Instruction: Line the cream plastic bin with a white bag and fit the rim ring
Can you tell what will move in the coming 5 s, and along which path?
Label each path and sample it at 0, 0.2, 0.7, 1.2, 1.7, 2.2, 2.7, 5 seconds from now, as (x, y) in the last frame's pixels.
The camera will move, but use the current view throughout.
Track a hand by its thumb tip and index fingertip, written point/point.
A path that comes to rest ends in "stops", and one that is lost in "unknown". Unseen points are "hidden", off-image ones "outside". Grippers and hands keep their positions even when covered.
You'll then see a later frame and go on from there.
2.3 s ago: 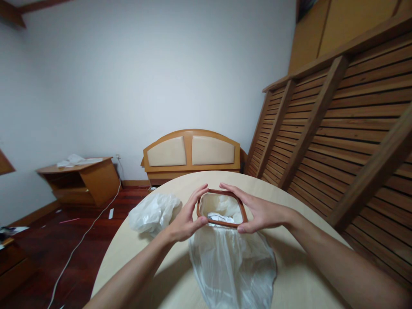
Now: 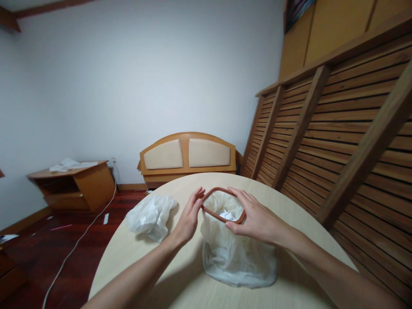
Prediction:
brown rim ring: (223, 206) (224, 206) (226, 207) (226, 206) (226, 205) (226, 208) (226, 210) (182, 182)
cream bin lined with white bag: (232, 240) (232, 240) (234, 243) (234, 243) (234, 243) (234, 243) (234, 243) (186, 202)
left hand: (201, 199)/(203, 188) (204, 200)/(210, 193) (206, 203)/(212, 194) (208, 204)/(214, 197) (209, 206)/(213, 200) (210, 207)/(213, 201) (212, 203)/(219, 192) unknown
right hand: (227, 223)/(224, 189) (229, 224)/(223, 189) (230, 236)/(224, 196) (231, 240)/(224, 203) (232, 233)/(228, 199) (232, 230)/(227, 201) (231, 230)/(227, 196) (173, 188)/(183, 187)

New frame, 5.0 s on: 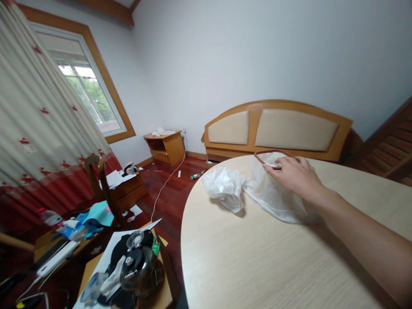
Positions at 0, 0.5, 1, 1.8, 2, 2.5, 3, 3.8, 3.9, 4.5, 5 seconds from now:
brown rim ring: (270, 160) (266, 156) (258, 150) (249, 147) stops
cream bin lined with white bag: (277, 187) (273, 182) (263, 170) (250, 164) (253, 165) stops
crumpled white plastic bag: (225, 187) (225, 187) (225, 187) (225, 187) (246, 195) (230, 186) (237, 192) stops
right hand: (264, 165)/(274, 167) (259, 160)/(270, 160) (252, 161)/(268, 143) (249, 178)/(264, 159) (262, 186)/(273, 167) (312, 233)/(303, 217) (345, 238)/(335, 217) (352, 242)/(342, 220) stops

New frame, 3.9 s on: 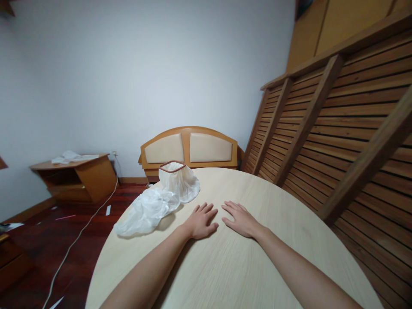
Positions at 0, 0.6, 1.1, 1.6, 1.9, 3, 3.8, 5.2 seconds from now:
brown rim ring: (172, 167) (172, 167) (172, 167) (172, 167) (172, 167) (200, 174) (222, 193) (223, 200)
cream bin lined with white bag: (176, 182) (176, 182) (176, 182) (176, 182) (176, 182) (208, 195) (227, 225) (230, 239)

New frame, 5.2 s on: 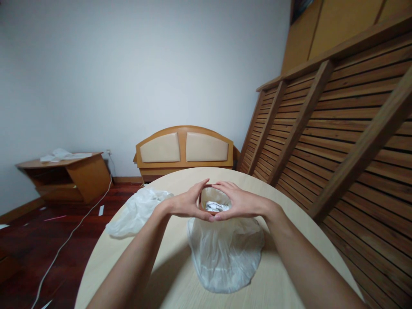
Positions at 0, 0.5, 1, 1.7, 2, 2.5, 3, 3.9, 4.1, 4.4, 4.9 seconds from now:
left hand: (214, 222)/(209, 179) (212, 231)/(210, 178) (212, 229)/(210, 178) (212, 228)/(210, 178) (213, 227)/(210, 179) (224, 224)/(214, 172) (222, 223)/(214, 176) (221, 221)/(218, 181) (221, 221)/(218, 180) (220, 220)/(217, 179) (210, 220)/(206, 175)
right hand: (215, 223)/(207, 188) (213, 226)/(209, 186) (211, 223)/(207, 188) (211, 223)/(206, 187) (212, 222)/(206, 187) (219, 222)/(213, 183) (216, 219)/(210, 183) (214, 219)/(211, 182) (214, 218)/(211, 181) (213, 217)/(210, 180) (226, 211)/(224, 204)

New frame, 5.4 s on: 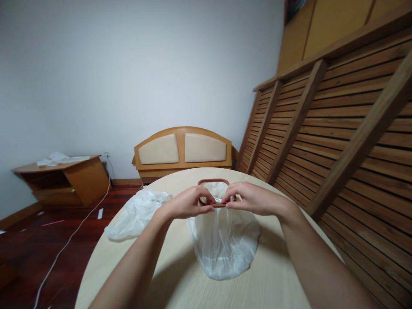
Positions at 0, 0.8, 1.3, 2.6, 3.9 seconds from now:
brown rim ring: (216, 193) (214, 192) (214, 192) (215, 187) (217, 182)
left hand: (217, 210)/(216, 208) (213, 210)/(215, 208) (213, 211)/(214, 210) (214, 200)/(213, 203) (211, 196)/(213, 196)
right hand: (224, 207)/(220, 209) (225, 204)/(220, 208) (225, 204)/(221, 207) (224, 201)/(219, 200) (222, 200)/(218, 184)

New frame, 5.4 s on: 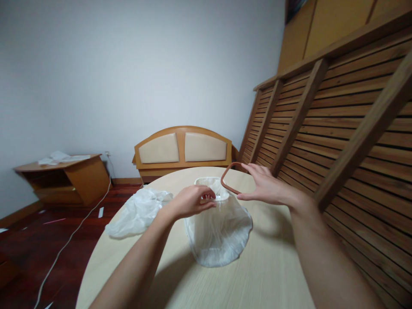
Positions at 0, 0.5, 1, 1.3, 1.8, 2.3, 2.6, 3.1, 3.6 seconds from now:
brown rim ring: (239, 179) (246, 182) (246, 191) (246, 195) (250, 193) (250, 189) (251, 189) (262, 189) (262, 189)
cream bin lined with white bag: (216, 221) (207, 212) (204, 209) (205, 209) (205, 210) (204, 210) (205, 210) (205, 210) (208, 205)
left hand: (215, 205)/(214, 201) (203, 196)/(204, 195) (199, 193)/(199, 192) (199, 194)/(200, 192) (199, 193)/(200, 192) (200, 193)/(200, 193) (200, 193)/(200, 193) (201, 193)/(201, 193) (204, 190)/(205, 190)
right hand: (235, 197)/(240, 164) (241, 194)/(247, 172) unknown

